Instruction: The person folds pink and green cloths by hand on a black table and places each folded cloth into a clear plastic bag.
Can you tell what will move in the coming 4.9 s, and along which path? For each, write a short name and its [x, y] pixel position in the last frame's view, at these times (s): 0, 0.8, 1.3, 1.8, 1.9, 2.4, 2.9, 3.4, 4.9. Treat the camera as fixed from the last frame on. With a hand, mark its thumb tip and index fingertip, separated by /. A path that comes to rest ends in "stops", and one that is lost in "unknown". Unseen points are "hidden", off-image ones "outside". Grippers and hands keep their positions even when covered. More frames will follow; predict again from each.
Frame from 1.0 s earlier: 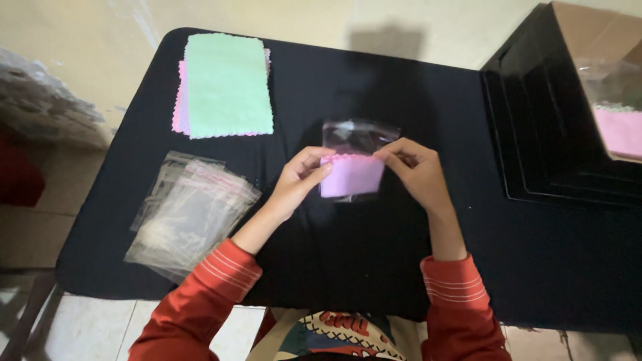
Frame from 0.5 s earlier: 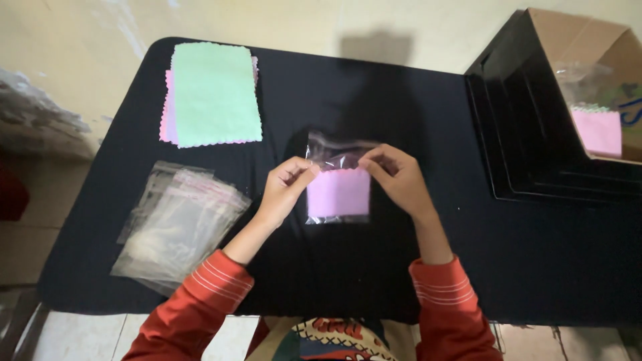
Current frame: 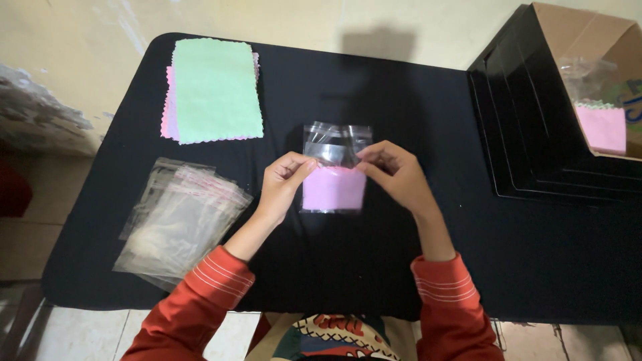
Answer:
clear plastic bag with folded pink cloth: [334, 171] [332, 163] [337, 166] [337, 173] [339, 174] [350, 156] [344, 157] [344, 157] [337, 160]
left hand: [312, 162]/[316, 160] [307, 156]/[314, 152] [313, 161]/[312, 154] [316, 165]/[317, 157] [317, 166]/[317, 159] [336, 141]/[324, 133] [367, 183]/[345, 151] [365, 178]/[344, 151] [308, 130]/[316, 142]
right hand: [357, 167]/[356, 155] [357, 167]/[361, 140] [360, 161]/[365, 139] [355, 169]/[361, 139] [357, 169]/[362, 140] [393, 143]/[400, 126] [348, 169]/[350, 146] [349, 166]/[347, 147] [367, 156]/[369, 171]

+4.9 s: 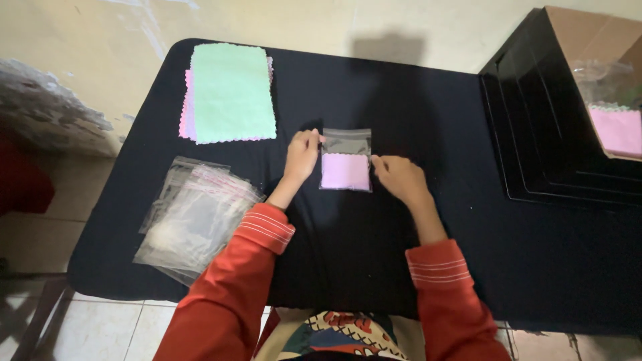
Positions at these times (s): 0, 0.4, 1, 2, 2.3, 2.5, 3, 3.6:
clear plastic bag with folded pink cloth: [346, 160] [359, 143] [351, 164] [355, 165] [355, 165] [352, 167] [338, 153] [362, 136]
left hand: [317, 131]/[325, 143] [328, 140]/[330, 142] [319, 141]/[324, 138] [358, 156]/[348, 140] [355, 149]/[344, 139] [332, 138]/[341, 138] [323, 142]/[325, 126] [340, 145]/[342, 139]
right hand: [376, 156]/[378, 172] [377, 159]/[392, 140] [323, 189]/[324, 177] [347, 175]/[345, 152] [352, 165]/[355, 146] [369, 157]/[366, 143] [360, 167]/[365, 162] [374, 156]/[376, 144]

